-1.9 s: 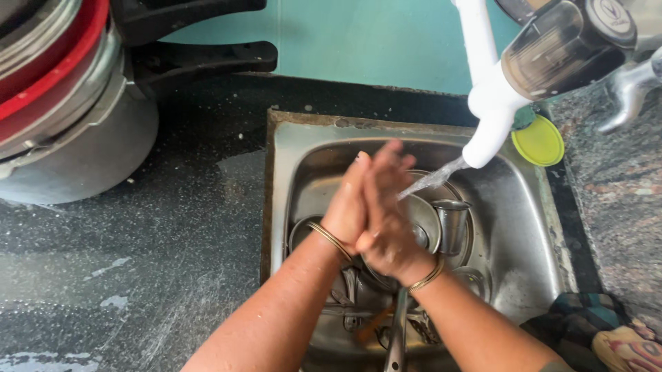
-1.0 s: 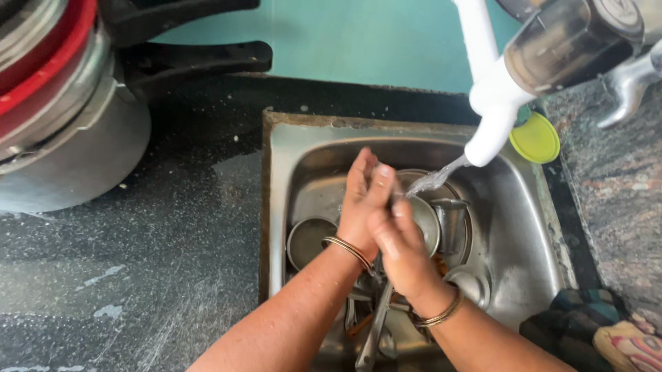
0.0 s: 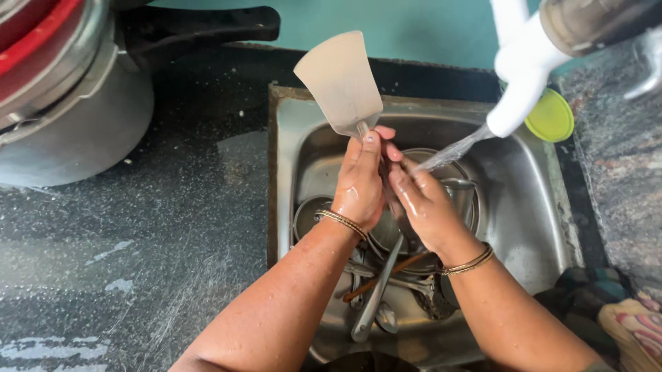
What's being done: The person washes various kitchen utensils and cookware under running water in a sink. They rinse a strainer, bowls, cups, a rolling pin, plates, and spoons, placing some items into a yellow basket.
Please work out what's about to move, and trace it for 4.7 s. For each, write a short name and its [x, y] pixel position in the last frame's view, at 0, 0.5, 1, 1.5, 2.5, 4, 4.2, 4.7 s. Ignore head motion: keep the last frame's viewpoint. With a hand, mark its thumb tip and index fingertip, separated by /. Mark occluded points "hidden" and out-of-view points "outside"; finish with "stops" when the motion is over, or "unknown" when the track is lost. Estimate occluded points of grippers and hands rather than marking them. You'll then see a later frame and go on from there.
flat steel spatula: [362, 129] [363, 134] outside outside hidden hidden hidden hidden
long steel ladle: [385, 274] [385, 274] [385, 274] [385, 274] [408, 234] [406, 192] [395, 189] [348, 139]
left hand: [370, 135]/[388, 137] [339, 137]/[400, 128] [388, 190]/[391, 187] [398, 187]/[398, 182] [383, 149]/[386, 150] [370, 135]/[389, 143] [398, 144]/[399, 139] [340, 110]/[350, 96]
right hand: [394, 172]/[383, 163] [438, 227]/[426, 220] outside outside [399, 197]/[395, 178] [414, 194]/[409, 178] [398, 169]/[386, 164] [386, 205]/[379, 214]

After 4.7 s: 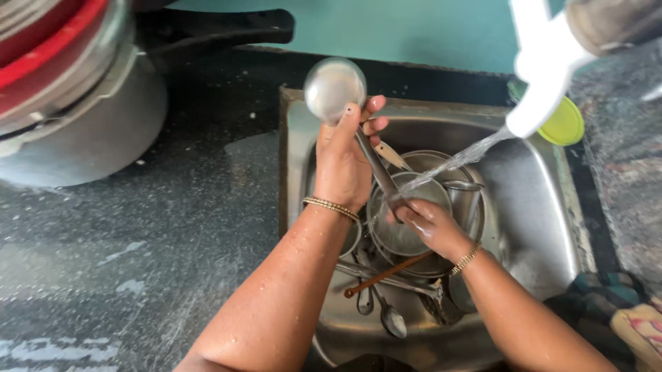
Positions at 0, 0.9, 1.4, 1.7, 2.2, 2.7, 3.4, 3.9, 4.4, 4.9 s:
long steel ladle: [362, 139] outside hidden hidden hidden hidden hidden hidden hidden hidden
round steel serving ladle: [393, 157] [393, 157] [393, 157] [395, 159] [446, 142] [427, 198] [409, 189] [409, 183] [406, 170] [390, 163]
left hand: [356, 109]/[365, 95] [398, 194]/[402, 193] [395, 191]/[400, 174] [380, 141]/[383, 140] [376, 133]/[380, 134] [402, 148]/[412, 153] [405, 148]/[426, 168] [394, 145]/[415, 159] [408, 134]/[404, 131] [382, 125]/[367, 117]
right hand: [397, 208]/[390, 216] outside outside [441, 166]/[439, 155] [504, 126]/[506, 121] [484, 202]/[503, 183] [406, 220]/[397, 184] [412, 208]/[399, 189] [407, 173]/[395, 180] [433, 226]/[422, 203]

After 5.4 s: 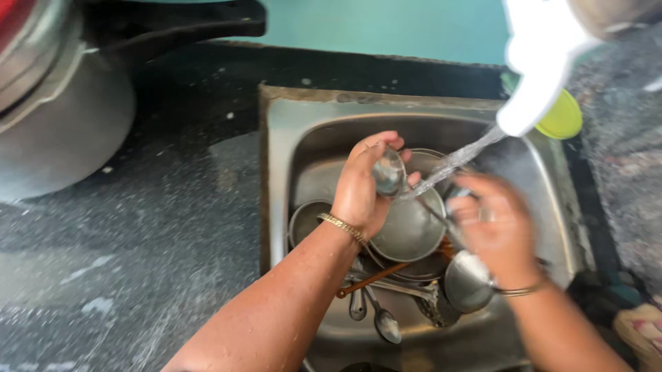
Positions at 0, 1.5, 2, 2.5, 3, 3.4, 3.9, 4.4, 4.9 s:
round steel serving ladle: [416, 196] [356, 142] [440, 194] [447, 213] outside hidden hidden hidden hidden
wide round-bottomed metal bowl: [407, 223] [407, 223] [407, 223] [407, 223] [390, 223] [402, 216] [399, 185] [403, 161] [352, 198]
left hand: [377, 143]/[392, 136] [357, 122]/[377, 127] [405, 167]/[415, 143] [392, 171]/[408, 175] [386, 269]/[381, 263] [387, 207]/[381, 198] [363, 149]/[391, 171] [429, 199]/[416, 203] [402, 245]/[399, 208]
right hand: [454, 208]/[458, 190] [388, 218]/[373, 220] [488, 240]/[488, 224] [556, 257]/[548, 246] outside outside [399, 197]/[396, 166] [409, 186]/[396, 183] [409, 190]/[401, 173]

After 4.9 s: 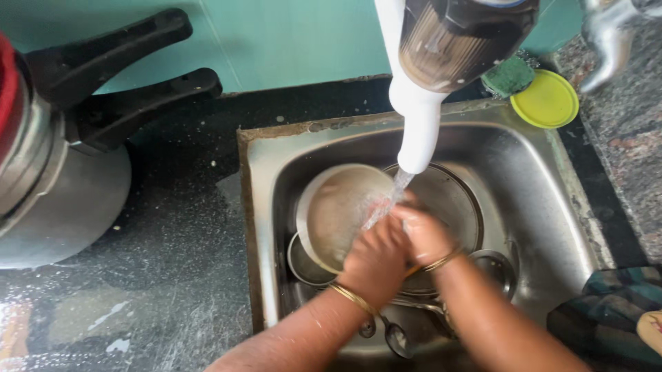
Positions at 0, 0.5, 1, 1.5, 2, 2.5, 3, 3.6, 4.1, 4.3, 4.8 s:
wide round-bottomed metal bowl: [346, 217] [384, 244] [384, 210] [366, 201] [400, 197] [400, 224] outside hidden hidden hidden hidden
small steel bowl: [310, 260] [310, 260] [310, 260] [310, 260] [310, 260] [310, 260] [319, 223] [344, 216] [371, 219] [348, 209] [353, 211]
left hand: [403, 258]/[395, 220] [416, 268]/[413, 223] [423, 267]/[414, 246] [322, 153]/[334, 161] [378, 185]/[381, 151] [357, 169]/[377, 174] [344, 244]/[340, 219] [347, 207]/[354, 202] [393, 252]/[394, 225] [393, 249]/[389, 203] [406, 253]/[397, 207]
right hand: [402, 202]/[394, 184] [408, 199]/[393, 196] [426, 182]/[407, 171] [416, 199]/[396, 193] [374, 227]/[389, 176] [445, 285]/[428, 274] outside outside [396, 189]/[381, 176] [386, 199]/[379, 193] [397, 194]/[395, 188]

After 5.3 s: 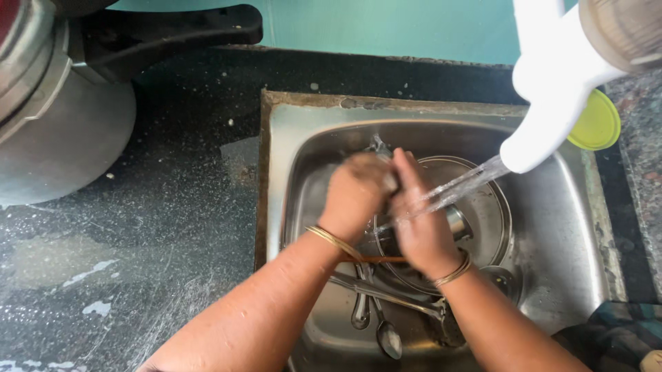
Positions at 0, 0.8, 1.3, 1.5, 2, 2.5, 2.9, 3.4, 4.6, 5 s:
small steel bowl: [383, 181] [420, 201] [422, 189] [481, 196] [515, 220] [605, 247] outside hidden hidden hidden
steel tumbler: [453, 224] hidden hidden hidden hidden [414, 215] [387, 241] [405, 207] [412, 188] [395, 205]
left hand: [382, 172]/[386, 174] [372, 153]/[394, 181] [349, 132]/[402, 144] [401, 189]/[405, 184] [434, 220]/[446, 199] [380, 238]/[398, 235] [354, 192]/[365, 198] [368, 191]/[377, 184] [427, 225]/[402, 156] [410, 241]/[432, 184]
right hand: [402, 200]/[395, 165] [447, 195]/[414, 164] [408, 243]/[463, 145] [454, 259]/[519, 145] [442, 264]/[542, 159] [550, 287]/[606, 205] outside [570, 225]/[562, 212] [494, 189]/[428, 170] [400, 209]/[389, 192]

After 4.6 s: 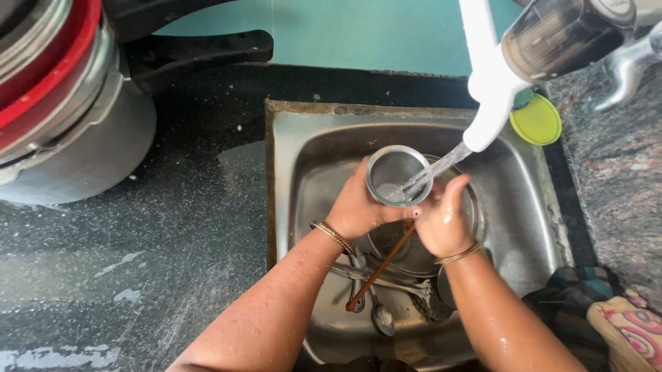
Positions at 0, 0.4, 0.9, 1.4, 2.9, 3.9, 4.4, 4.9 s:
steel tumbler: [398, 179] [386, 193] [391, 186] [402, 184] outside hidden hidden hidden
wooden churner whisk: [383, 263] [383, 263] [383, 263] [383, 263] [378, 198] [388, 221] [379, 221] [388, 214]
left hand: [412, 210]/[388, 154] [398, 226]/[415, 175] [393, 206]/[404, 157] [396, 204]/[407, 164] [380, 205]/[382, 207] [401, 202]/[423, 206] [382, 175]/[420, 191] [384, 174]/[419, 181]
right hand: [464, 178]/[410, 166] [389, 199]/[378, 186] [394, 199]/[377, 183] [424, 217]/[414, 198] outside [596, 190]/[596, 166] [430, 155]/[414, 156] [415, 225]/[414, 210]

